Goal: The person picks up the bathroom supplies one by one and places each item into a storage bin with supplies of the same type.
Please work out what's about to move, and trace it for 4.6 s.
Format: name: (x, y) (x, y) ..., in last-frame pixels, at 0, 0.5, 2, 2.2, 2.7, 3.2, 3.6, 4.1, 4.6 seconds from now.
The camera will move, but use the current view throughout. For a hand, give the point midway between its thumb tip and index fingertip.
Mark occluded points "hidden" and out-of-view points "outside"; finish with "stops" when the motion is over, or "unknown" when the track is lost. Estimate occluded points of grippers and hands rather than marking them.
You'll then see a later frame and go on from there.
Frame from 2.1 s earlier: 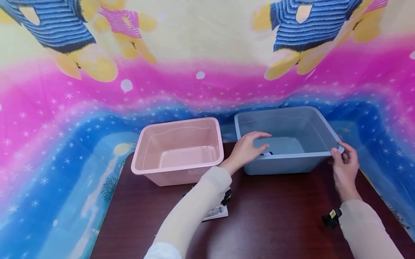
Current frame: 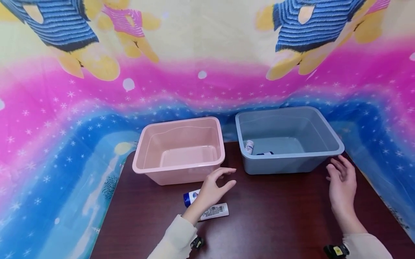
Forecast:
left hand: (238, 176) (229, 183) (209, 193) (208, 194) (205, 196) (202, 196) (203, 197) (203, 200) (203, 201)
right hand: (338, 160) (318, 167) (263, 167) (256, 166) (241, 165) (228, 160) (226, 156) (221, 153) (220, 152)

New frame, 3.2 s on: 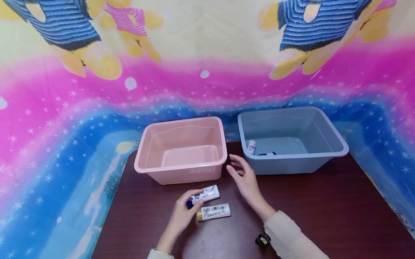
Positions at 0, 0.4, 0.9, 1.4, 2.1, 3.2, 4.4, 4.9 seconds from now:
left hand: (205, 196) (205, 197) (205, 200) (205, 201) (216, 208) (225, 211) stops
right hand: (231, 160) (228, 156) (224, 153) stops

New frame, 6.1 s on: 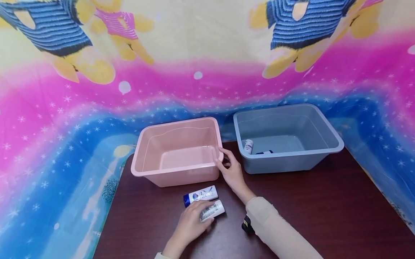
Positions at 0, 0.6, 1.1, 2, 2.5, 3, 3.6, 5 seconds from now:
white bottle with gold cap: (209, 212) (203, 209) (199, 203) (193, 193) (189, 187) (184, 181) (184, 173) (179, 155)
left hand: (216, 212) (209, 209) (206, 202) (200, 193) (196, 187) (192, 181) (191, 174) (187, 155)

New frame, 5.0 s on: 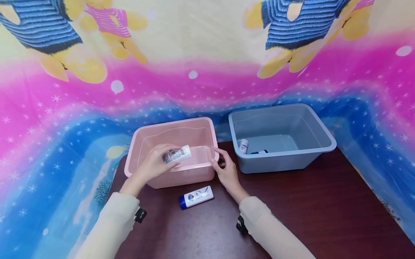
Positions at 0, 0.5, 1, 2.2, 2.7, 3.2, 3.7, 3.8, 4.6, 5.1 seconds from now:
white bottle with gold cap: (174, 155) (174, 154) (174, 156) (175, 158) (176, 158) (181, 165) hidden hidden hidden hidden

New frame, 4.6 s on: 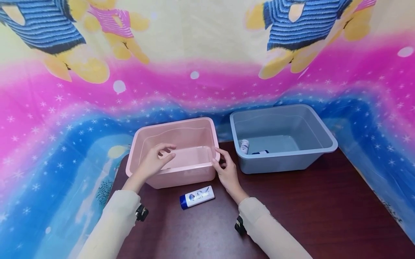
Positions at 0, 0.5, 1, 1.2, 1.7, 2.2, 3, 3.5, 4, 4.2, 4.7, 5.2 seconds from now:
left hand: (178, 151) (180, 152) (183, 161) (183, 165) (185, 178) (189, 185) (197, 194) (199, 195) (199, 194) (200, 193) stops

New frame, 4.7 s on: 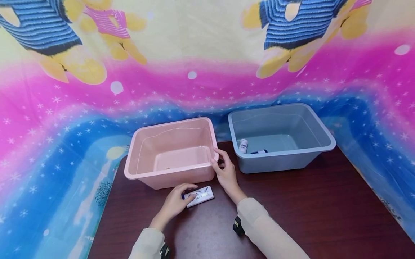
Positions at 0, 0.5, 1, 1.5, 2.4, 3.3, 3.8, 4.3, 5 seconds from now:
left hand: (199, 192) (201, 191) (203, 192) (205, 191) (206, 195) (205, 196) (204, 196) (202, 195) (201, 196)

